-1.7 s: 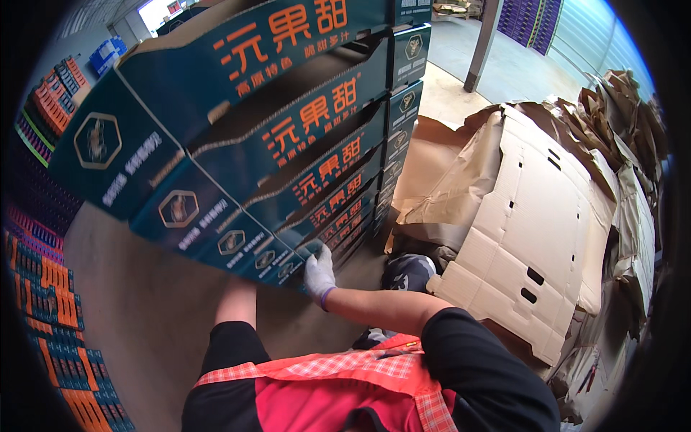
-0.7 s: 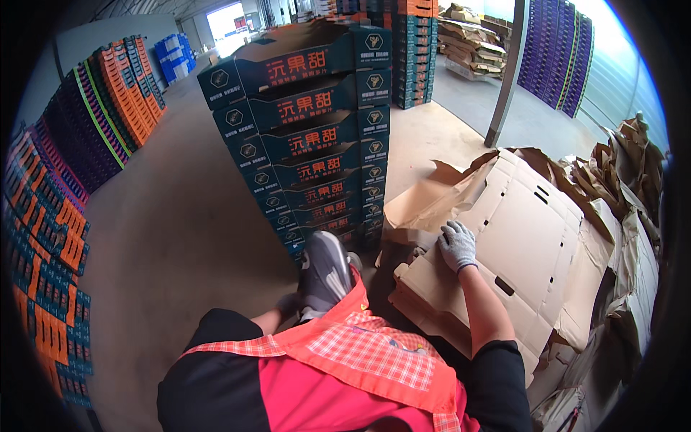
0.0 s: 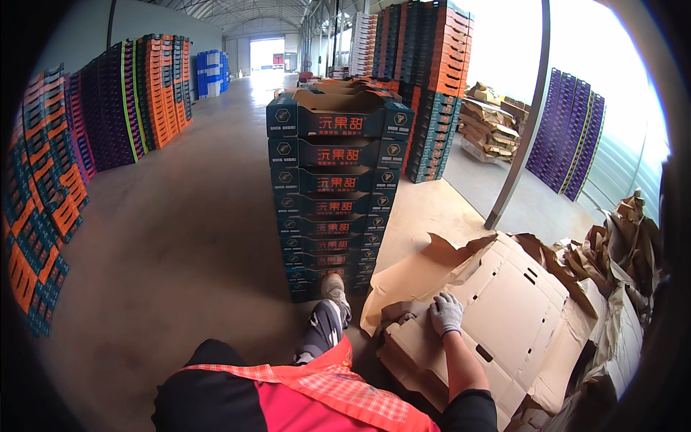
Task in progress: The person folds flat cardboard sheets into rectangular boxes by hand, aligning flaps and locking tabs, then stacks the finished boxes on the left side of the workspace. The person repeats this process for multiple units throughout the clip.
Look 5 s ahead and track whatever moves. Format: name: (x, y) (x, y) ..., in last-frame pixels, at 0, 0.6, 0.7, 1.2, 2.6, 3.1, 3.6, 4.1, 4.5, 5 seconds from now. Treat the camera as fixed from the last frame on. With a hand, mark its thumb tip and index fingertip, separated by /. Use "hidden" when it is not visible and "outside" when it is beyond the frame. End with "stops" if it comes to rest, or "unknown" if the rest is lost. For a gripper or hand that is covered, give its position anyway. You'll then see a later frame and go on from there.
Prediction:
teal and orange folding cardboard box: (497, 315) (497, 315) (497, 315) (495, 327) (488, 346) (460, 353) (466, 350) (479, 340) (489, 330) (466, 345)
left hand: (310, 316)/(313, 317) (304, 339)/(303, 336) (300, 344)/(298, 338) (434, 294)/(427, 265) (437, 298)/(449, 281) (351, 291)/(367, 277) (346, 305)/(365, 296) (388, 283)/(406, 271) (417, 328)/(442, 330) (422, 393)/(411, 386)
right hand: (432, 305)/(434, 299) (433, 313)/(436, 305) (436, 316)/(439, 307) (531, 370)/(544, 372) (522, 399)/(530, 389) outside outside outside (505, 413)/(505, 406) outside/(473, 426)

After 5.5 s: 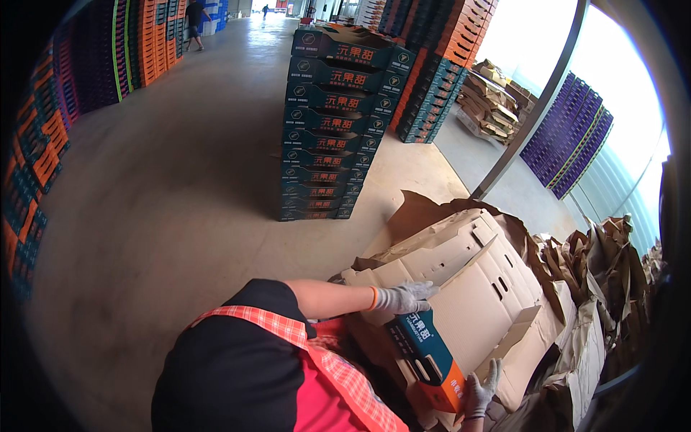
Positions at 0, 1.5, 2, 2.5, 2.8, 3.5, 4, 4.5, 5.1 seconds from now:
teal and orange folding cardboard box: (466, 319) (469, 298) (457, 298) (491, 304) (513, 323) (528, 305) (516, 298) (448, 336) (436, 342)
left hand: (428, 312)/(435, 286) (517, 370)/(530, 322) (512, 379)/(532, 331) (361, 357)/(439, 301) (476, 373)/(522, 334) (491, 412)/(532, 342) (457, 399)/(484, 340) (390, 301)/(423, 306) (348, 360)/(359, 350)
right hand: (471, 380)/(489, 363) (556, 329)/(556, 345) (541, 321)/(537, 325) (555, 329)/(556, 316) (490, 357)/(486, 356) (521, 334)/(527, 330) (518, 278)/(518, 280) (457, 409)/(456, 391) outside/(422, 415)

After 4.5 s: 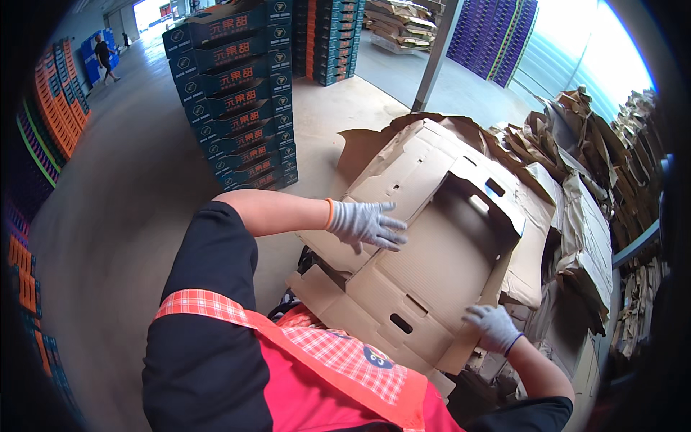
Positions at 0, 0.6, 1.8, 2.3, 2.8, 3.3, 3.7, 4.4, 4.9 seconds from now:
teal and orange folding cardboard box: (437, 259) (422, 277) (433, 215) (437, 242) (432, 241) (450, 225) (526, 233) (508, 228) (436, 220)
left hand: (362, 250)/(396, 241) (341, 330)/(350, 313) (463, 337)/(485, 280) (506, 286)/(503, 231) (529, 226)/(534, 166) (410, 303)/(445, 225) (534, 331)/(571, 261) (486, 307)/(501, 243) (403, 282)/(440, 254)
right hand: (479, 329)/(470, 311) (449, 377)/(444, 352) (522, 197)/(524, 179) (549, 233)/(550, 246) (487, 234)/(497, 203) (493, 265)/(486, 264) (575, 266)/(580, 250) (489, 191)/(491, 190) (482, 279)/(477, 281)

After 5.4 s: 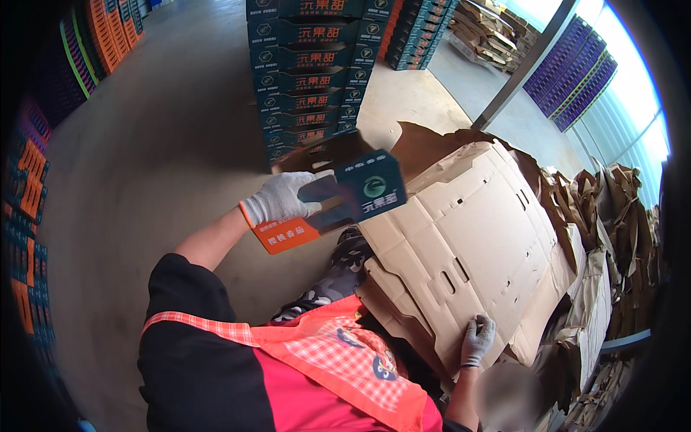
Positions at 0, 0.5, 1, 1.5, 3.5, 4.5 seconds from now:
teal and orange folding cardboard box: (329, 189) (297, 223) stops
teal and orange folding cardboard box: (480, 243) (482, 243) (512, 271) (508, 291) (526, 311) (506, 281)
left hand: (324, 213)/(329, 178) (380, 204)/(372, 168) (451, 226)/(435, 200) (453, 257)/(452, 238) (456, 349)/(456, 349) (544, 361)/(581, 298)
right hand: (472, 322)/(477, 319) (483, 328)/(492, 324) (494, 334)/(504, 341) (476, 336)/(494, 326) (554, 302)/(573, 270) (564, 297)/(565, 292)

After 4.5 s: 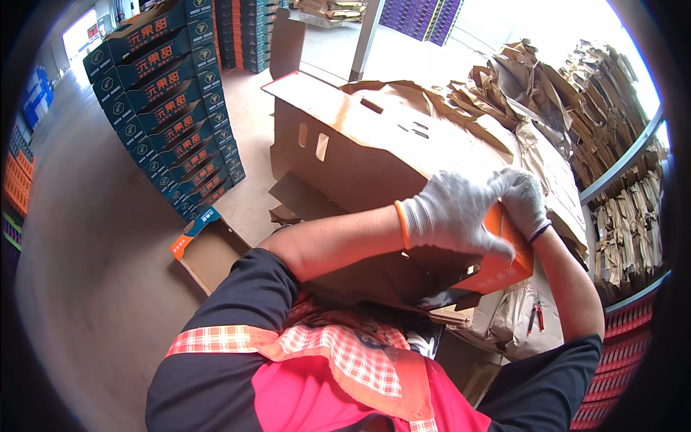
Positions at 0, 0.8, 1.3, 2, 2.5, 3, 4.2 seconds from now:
teal and orange folding cardboard box: (383, 200) (471, 186) (480, 184) (440, 189) (406, 234) (400, 261) (386, 217)
left hand: (502, 246)/(502, 170) (477, 281)/(504, 221) (503, 296)/(491, 199) (439, 326)/(447, 267) (323, 244)/(348, 237) (306, 336)/(345, 303) (416, 306)/(414, 295)
right hand: (489, 179)/(489, 174) (500, 215)/(491, 209) (501, 228)/(510, 220) (430, 181)/(429, 168) (443, 309)/(431, 288) (437, 354)/(429, 326) (465, 189)/(455, 149)

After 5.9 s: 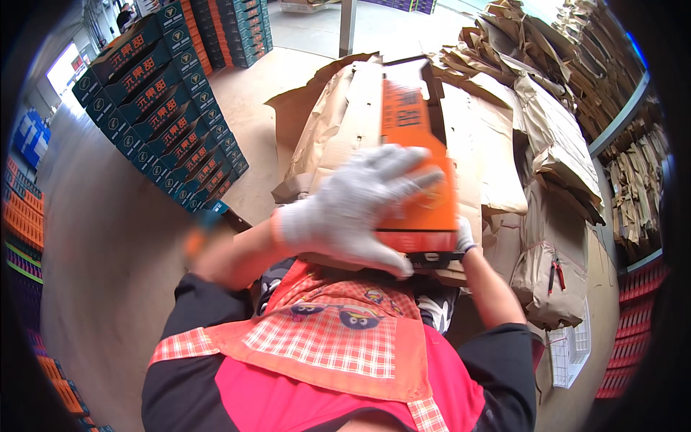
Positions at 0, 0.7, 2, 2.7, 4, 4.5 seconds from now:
teal and orange folding cardboard box: (416, 173) (465, 142) (195, 210) (226, 246) (220, 223) (220, 223)
flat die-cut cardboard sheet: (362, 130) (362, 130) (362, 130) (362, 130) (437, 146) (433, 148)
left hand: (399, 260)/(423, 157) (513, 262)/(481, 149) (297, 277)/(287, 269) (287, 281)/(285, 276) (329, 149)/(337, 153) (357, 165)/(353, 139)
right hand: (446, 208)/(444, 204) (503, 180)/(518, 180) (263, 232)/(238, 210) (271, 267)/(260, 266) (478, 202)/(482, 195) (460, 201)/(460, 185)

